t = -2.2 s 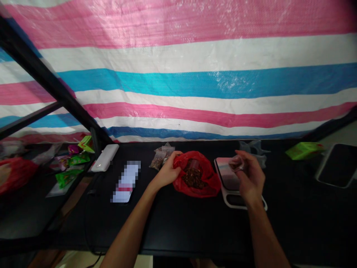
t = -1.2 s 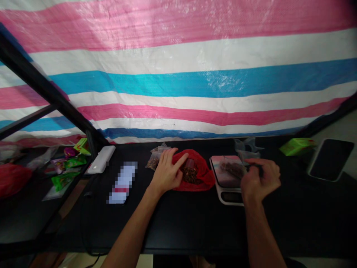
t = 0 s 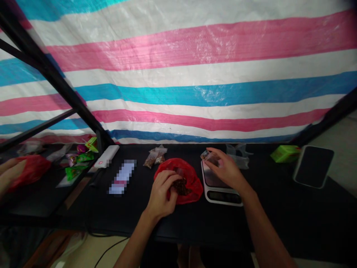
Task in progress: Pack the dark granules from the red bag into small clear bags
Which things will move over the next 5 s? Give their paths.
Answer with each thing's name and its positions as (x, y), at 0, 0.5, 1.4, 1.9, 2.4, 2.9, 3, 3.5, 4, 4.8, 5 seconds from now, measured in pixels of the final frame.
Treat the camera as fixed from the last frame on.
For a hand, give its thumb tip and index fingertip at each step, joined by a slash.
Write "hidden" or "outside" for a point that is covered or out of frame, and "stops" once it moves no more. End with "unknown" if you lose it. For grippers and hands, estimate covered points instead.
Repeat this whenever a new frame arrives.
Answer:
red plastic bag of dark granules: (183, 181) (175, 172) stops
small clear bag of granules: (210, 158) (182, 155) (181, 161) (182, 161) (182, 161) (184, 161) (184, 160) (187, 160) (186, 160) (158, 150) (159, 150)
left hand: (174, 188)/(182, 177) (179, 157)/(181, 154) (176, 156)/(176, 157) (176, 156)/(177, 159) (178, 157)/(178, 159) (181, 159)/(181, 159) (181, 160)/(182, 159) (182, 160)/(183, 161) (181, 160)/(182, 162) (156, 149)/(153, 147) (154, 150)/(154, 149)
right hand: (205, 161)/(205, 149) (186, 160)/(185, 147) (188, 155)/(189, 151) (188, 155)/(190, 150) (187, 157)/(189, 149) (186, 158)/(189, 149) (187, 157)/(188, 150) (186, 159)/(187, 150) (186, 160)/(186, 151) (226, 152)/(230, 147) (228, 153)/(233, 146)

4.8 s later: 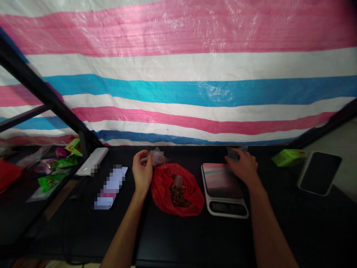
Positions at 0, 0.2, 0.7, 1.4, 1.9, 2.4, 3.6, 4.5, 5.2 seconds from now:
small clear zip bag: (234, 153) (234, 153) (225, 153) (175, 166) (175, 170) (178, 173) (163, 167) (182, 218) (174, 220)
small clear plastic scoop cup: (178, 182) (178, 182) (178, 182) (178, 182) (178, 182) (178, 182) (178, 182) (183, 190) (185, 190)
left hand: (151, 154)/(148, 152) (149, 156)/(149, 154) (153, 158)/(155, 158) (177, 168)/(176, 157) (178, 170)/(175, 162) (183, 180)/(183, 164) (169, 168)/(169, 157) (185, 216)/(182, 199) (182, 212)/(179, 200)
right hand: (228, 156)/(232, 150) (230, 157)/(234, 149) (232, 153)/(229, 147) (182, 176)/(176, 170) (182, 178)/(179, 163) (186, 171)/(183, 172) (198, 176)/(185, 170) (191, 192)/(177, 187) (189, 194)/(180, 189)

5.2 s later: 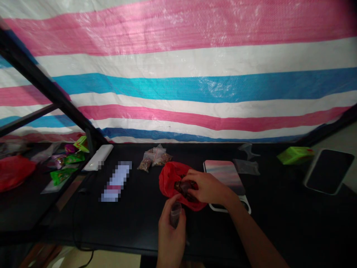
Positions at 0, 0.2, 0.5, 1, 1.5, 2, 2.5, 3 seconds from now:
small clear zip bag: (176, 214) (173, 216) (169, 212) (165, 209) (163, 209) (163, 182) (177, 178) (174, 178)
small clear plastic scoop cup: (186, 186) (184, 186) (180, 184) (179, 184) (178, 184) (184, 172) stops
left hand: (183, 207)/(180, 196) (181, 207)/(177, 199) (176, 203)/(169, 195) (170, 202)/(165, 193) (169, 200)/(165, 195) (168, 183)/(158, 170) (182, 181)/(180, 169) (180, 179)/(178, 168)
right hand: (191, 190)/(182, 185) (188, 191)/(183, 184) (184, 191)/(183, 182) (183, 189)/(178, 180) (180, 191)/(175, 181) (187, 176)/(183, 168) (188, 176)/(177, 168) (185, 175)/(180, 167)

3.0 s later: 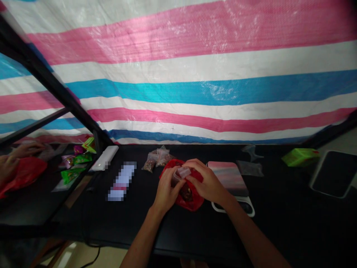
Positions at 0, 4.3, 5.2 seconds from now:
small clear plastic scoop cup: (184, 172) (186, 180) (183, 171)
right hand: (187, 175)/(182, 168) (187, 184)/(181, 177) (190, 175)/(181, 165)

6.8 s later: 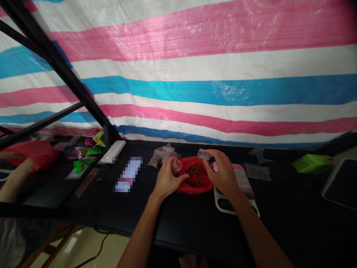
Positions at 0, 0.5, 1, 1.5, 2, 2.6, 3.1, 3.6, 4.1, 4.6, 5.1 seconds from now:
red plastic bag of dark granules: (194, 176) (187, 177) (186, 177) (188, 176) (190, 178) (188, 177) (191, 173) (193, 175) (191, 171) (191, 171) (195, 175)
small clear zip bag: (176, 167) (172, 167) (171, 167) (171, 166) (173, 168) (169, 165) (170, 165) (177, 172) (172, 163) (168, 161) (178, 168)
small clear plastic scoop cup: (204, 155) (191, 177) (193, 173) (194, 171) (194, 173) (191, 178) (198, 168) (193, 178) (194, 172) (194, 166) (196, 161)
left hand: (186, 175)/(177, 159) (173, 174)/(177, 160) (174, 171)/(180, 164) (182, 169)/(182, 166) (186, 174)/(183, 164) (183, 167)/(182, 163) (180, 165)/(177, 166) (187, 181)/(185, 170) (184, 166)/(178, 163) (179, 161)/(172, 158) (187, 169)/(181, 161)
right hand: (207, 162)/(203, 153) (195, 180)/(189, 176) (195, 177)/(192, 168) (200, 171)/(193, 164) (197, 174)/(191, 166) (193, 183)/(189, 175) (202, 172)/(199, 165) (194, 181)/(189, 174) (195, 176)/(191, 170) (199, 170)/(196, 164) (199, 167)/(194, 158)

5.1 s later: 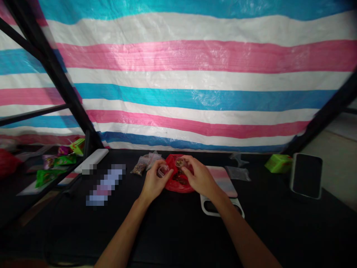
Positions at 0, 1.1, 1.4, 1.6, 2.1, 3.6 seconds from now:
red plastic bag of dark granules: (180, 176) (180, 176) (180, 176) (180, 177) (179, 176) (176, 184)
small clear plastic scoop cup: (181, 162) (184, 163) (186, 169) (187, 170) (184, 171) (170, 173)
left hand: (172, 171)/(167, 164) (174, 172)/(170, 165) (170, 178)/(168, 163) (168, 177)/(170, 165) (169, 174)/(169, 164) (172, 175)/(171, 171)
right hand: (184, 168)/(180, 159) (187, 166)/(181, 159) (191, 173)/(185, 166) (190, 173)/(186, 166) (188, 174)/(182, 168) (175, 176)/(167, 169)

